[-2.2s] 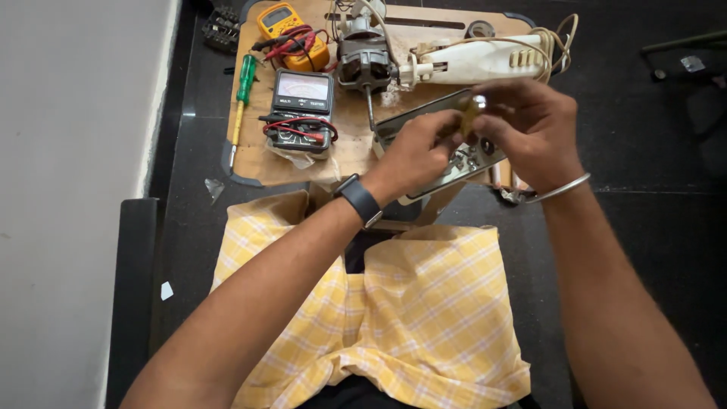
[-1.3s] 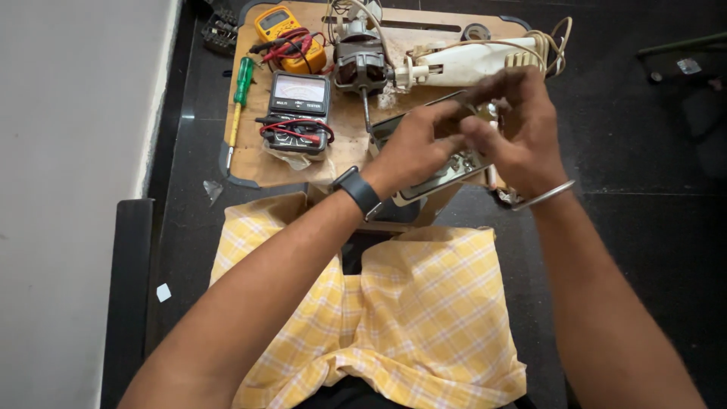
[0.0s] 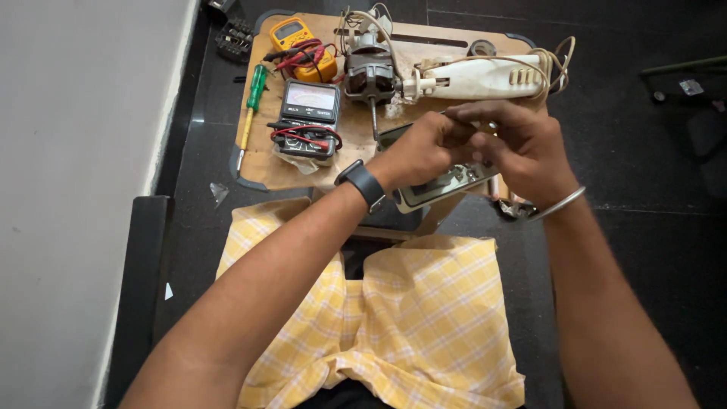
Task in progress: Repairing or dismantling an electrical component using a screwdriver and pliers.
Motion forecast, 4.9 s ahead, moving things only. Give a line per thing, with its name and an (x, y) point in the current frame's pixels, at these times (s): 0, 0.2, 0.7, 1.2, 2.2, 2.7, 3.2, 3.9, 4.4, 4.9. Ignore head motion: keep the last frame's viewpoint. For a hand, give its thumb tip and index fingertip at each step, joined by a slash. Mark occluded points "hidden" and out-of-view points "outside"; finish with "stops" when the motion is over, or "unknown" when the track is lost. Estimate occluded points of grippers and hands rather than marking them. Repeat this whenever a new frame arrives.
small yellow tester screwdriver: (482, 132) (481, 128) (472, 142) (468, 147) (470, 148) (469, 153) (502, 119) (460, 99) (451, 103) (458, 113)
open grey metal switch box: (438, 161) (438, 161) (438, 161) (436, 159) (440, 159) (436, 161) (450, 168) (434, 141) (428, 145) (430, 130)
left hand: (478, 156)/(486, 152) (475, 154)/(477, 144) (463, 168)/(461, 148) (444, 183)/(437, 167) (445, 186)/(439, 169) (445, 187)/(434, 173) (436, 186)/(423, 154) (418, 192)/(421, 134) (415, 191)/(421, 138) (441, 129)/(434, 106)
right hand: (471, 135)/(466, 109) (471, 126)/(463, 112) (484, 139)/(469, 116) (467, 131)/(473, 116) (485, 147)/(462, 126) (475, 138)/(465, 127) (519, 107)/(518, 84) (472, 96)/(472, 59) (462, 95)/(460, 68) (433, 98)/(459, 103)

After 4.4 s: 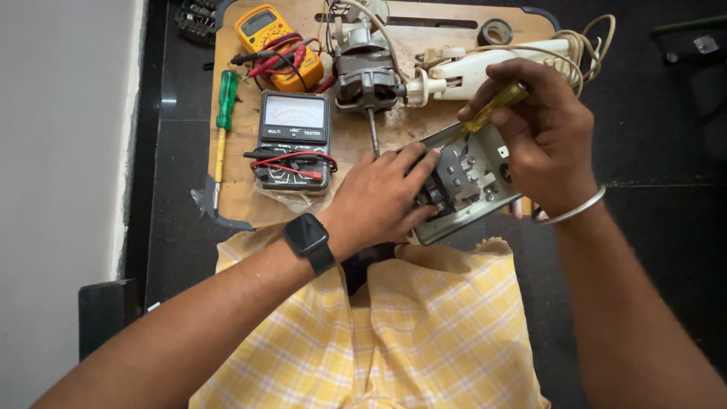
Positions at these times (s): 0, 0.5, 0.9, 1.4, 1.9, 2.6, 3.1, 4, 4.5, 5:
small yellow tester screwdriver: (480, 119) (484, 125) (470, 109) (481, 99) (493, 95) (489, 92) (487, 94) (491, 91) (485, 96) (486, 94)
left hand: (429, 215)/(435, 152) (462, 144)/(451, 114) (453, 133)/(468, 114) (452, 113)/(478, 96) (479, 112)/(490, 93) (489, 114)/(486, 79) (483, 130)/(484, 89) (481, 118)/(489, 85) (485, 126)/(486, 90) (480, 119)/(477, 95)
right hand: (495, 108)/(495, 74) (453, 108)/(487, 113) (474, 93)/(494, 74) (498, 95)/(528, 26) (490, 89)/(537, 52) (475, 84)/(505, 58) (466, 87)/(488, 66) (482, 86)/(494, 72) (475, 87)/(496, 68) (466, 90)/(503, 69)

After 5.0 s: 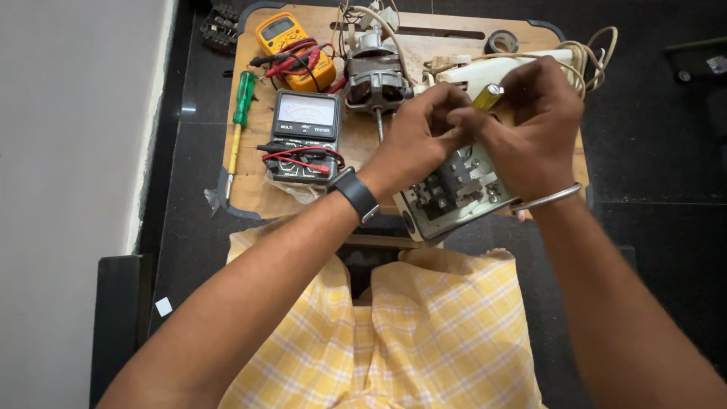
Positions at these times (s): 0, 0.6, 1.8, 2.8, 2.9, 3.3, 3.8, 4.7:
small yellow tester screwdriver: (479, 109) (484, 112) (478, 110) (465, 114) (464, 114) (467, 117) (486, 110) (582, 152)
open grey metal switch box: (457, 182) (457, 182) (457, 182) (453, 185) (452, 185) (452, 186) (454, 187) (479, 197)
left hand: (475, 133)/(473, 110) (476, 136)/(486, 115) (472, 132)/(478, 124) (453, 164)/(444, 133) (453, 166)/(438, 145) (454, 169)/(440, 146) (455, 166)/(440, 143) (474, 214)/(417, 161)
right hand: (458, 105)/(494, 86) (460, 106)/(474, 68) (466, 110)/(460, 92) (458, 100)/(468, 78) (462, 99)/(475, 79) (463, 113)/(464, 95) (475, 100)/(495, 86) (566, 142)/(580, 126)

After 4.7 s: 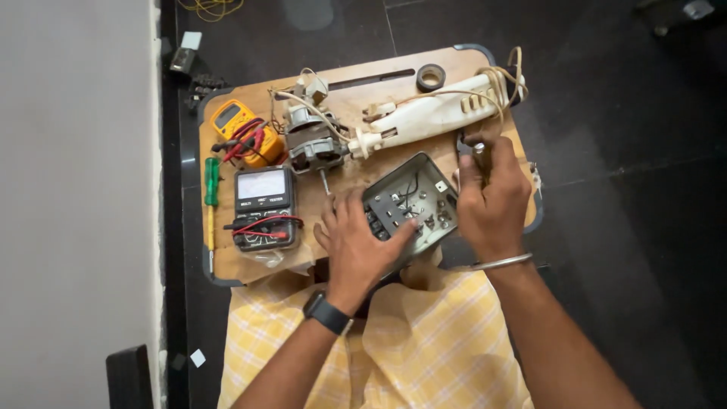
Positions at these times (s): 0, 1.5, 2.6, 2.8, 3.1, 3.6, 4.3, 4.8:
small yellow tester screwdriver: (480, 162) (422, 155) (381, 150) (380, 154) (412, 169) (380, 231) (354, 207) (498, 148)
open grey metal switch box: (409, 211) (412, 194) (393, 190) (394, 190) (399, 206) (376, 219) (383, 217) (391, 214)
left hand: (414, 225)/(360, 186) (424, 233)/(378, 181) (416, 231)/(375, 178) (416, 235)/(373, 179) (402, 246)/(362, 186) (335, 266)/(325, 231) (371, 278)/(360, 221) (365, 283)/(359, 221)
right hand: (466, 156)/(473, 141) (430, 169)/(432, 153) (389, 165)/(395, 146) (392, 158)/(403, 142) (420, 160)/(436, 148) (416, 209)/(424, 194) (391, 198)/(386, 187) (513, 125)/(530, 109)

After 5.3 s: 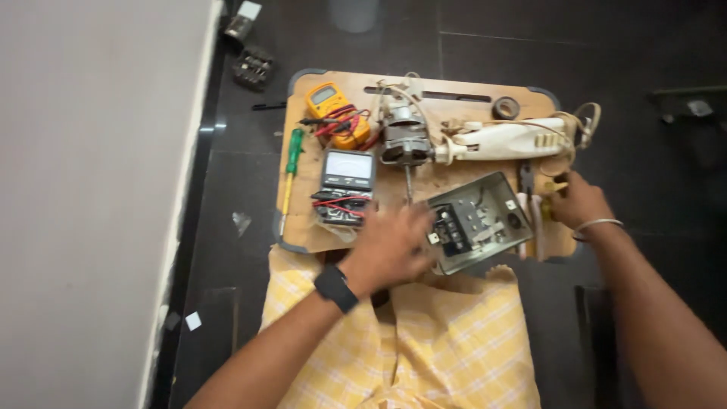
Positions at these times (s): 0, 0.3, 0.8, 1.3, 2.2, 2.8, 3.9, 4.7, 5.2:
green-handled screwdriver with yellow shaft: (290, 177) (290, 171) (386, 126) (556, 206) (495, 182) (469, 183) (495, 179) (508, 207) hidden
left hand: (432, 260)/(429, 213) (307, 160)/(291, 149) (395, 150)/(379, 136) (442, 242)/(433, 218) (436, 223)/(433, 215) (434, 218)/(432, 213) (427, 216)/(428, 211) (400, 162)/(405, 161) (401, 261)/(398, 255)
right hand: (541, 197)/(554, 180) (551, 193)/(560, 186) (578, 160)/(562, 153) (672, 154)/(631, 191) (521, 124)/(517, 139) (476, 153)/(487, 158) (500, 151)/(518, 148) (550, 179)/(541, 181) (546, 271)/(542, 259)

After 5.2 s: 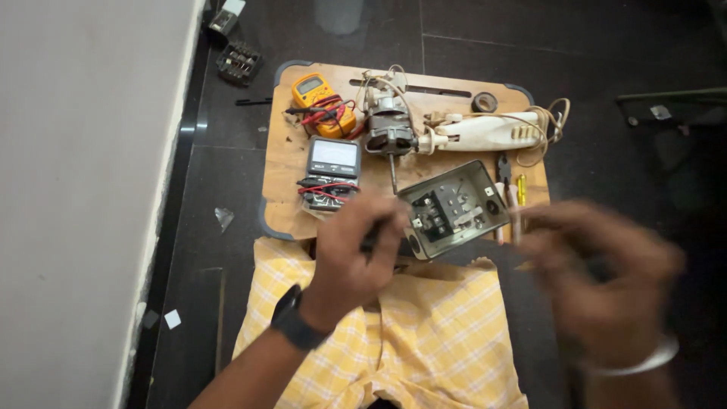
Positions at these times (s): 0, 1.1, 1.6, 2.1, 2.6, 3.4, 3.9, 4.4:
green-handled screwdriver with yellow shaft: hidden (506, 294) (509, 256) (512, 223) (450, 264) (462, 157) (467, 166) (467, 166)
pliers with pale pink handles: (507, 191) (507, 191) (507, 191) (507, 191) (507, 191) (507, 191) (515, 179) (557, 175)
short thin black wire: hidden (411, 315) (430, 330) (416, 210) (424, 196) (406, 166) stops
left hand: (398, 217)/(395, 211) (402, 315)/(401, 311) (405, 344)/(424, 326) (408, 209)/(406, 203) (415, 191)/(415, 187) (399, 163)/(397, 162) (403, 165)/(399, 164) (404, 166)/(400, 167)
right hand: (529, 226)/(525, 216) (423, 326)/(434, 297) (446, 317)/(441, 334) (432, 217)/(438, 201) (439, 193)/(438, 204) (429, 148)/(443, 122) (508, 186)/(528, 188) (546, 191)/(543, 186)

